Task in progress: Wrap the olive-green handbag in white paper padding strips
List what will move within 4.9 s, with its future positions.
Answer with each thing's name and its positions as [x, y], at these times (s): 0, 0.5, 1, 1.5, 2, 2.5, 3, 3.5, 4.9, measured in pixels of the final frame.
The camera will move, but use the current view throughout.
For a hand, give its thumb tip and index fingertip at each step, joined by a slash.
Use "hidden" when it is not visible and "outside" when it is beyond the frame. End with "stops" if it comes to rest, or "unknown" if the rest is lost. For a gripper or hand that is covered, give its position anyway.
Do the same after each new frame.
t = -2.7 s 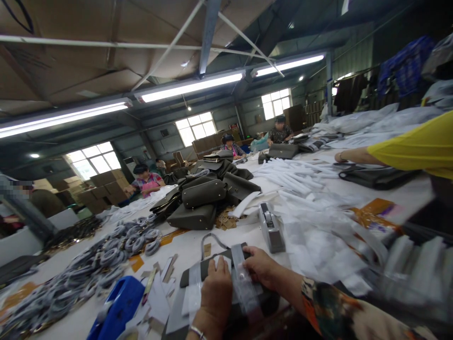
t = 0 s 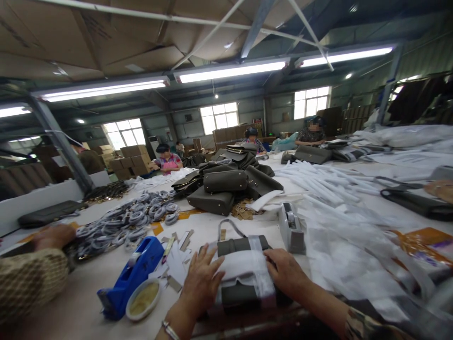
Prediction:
left hand: [218, 271]/[224, 258] [246, 275]/[248, 260] [236, 271]/[238, 256] [204, 273]/[203, 269] [211, 274]/[210, 269] [248, 292]/[249, 270] [228, 293]/[231, 287] [235, 302]/[230, 298] [192, 296]/[198, 290]
right hand: [268, 264]/[262, 258] [271, 263]/[265, 258] [270, 266]/[264, 261] [267, 270]/[263, 259] [266, 272]/[262, 260] [264, 290]/[257, 270] [263, 283]/[254, 278] [237, 293]/[243, 295] [288, 284]/[286, 286]

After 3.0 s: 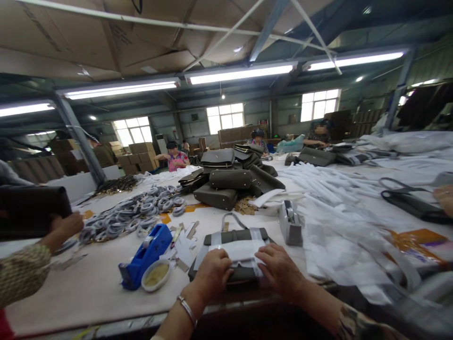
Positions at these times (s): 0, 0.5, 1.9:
left hand: [229, 271]/[233, 267] [236, 279]/[232, 276] [198, 273]/[203, 270]
right hand: [261, 264]/[253, 260] [238, 272]/[243, 274] [283, 268]/[281, 269]

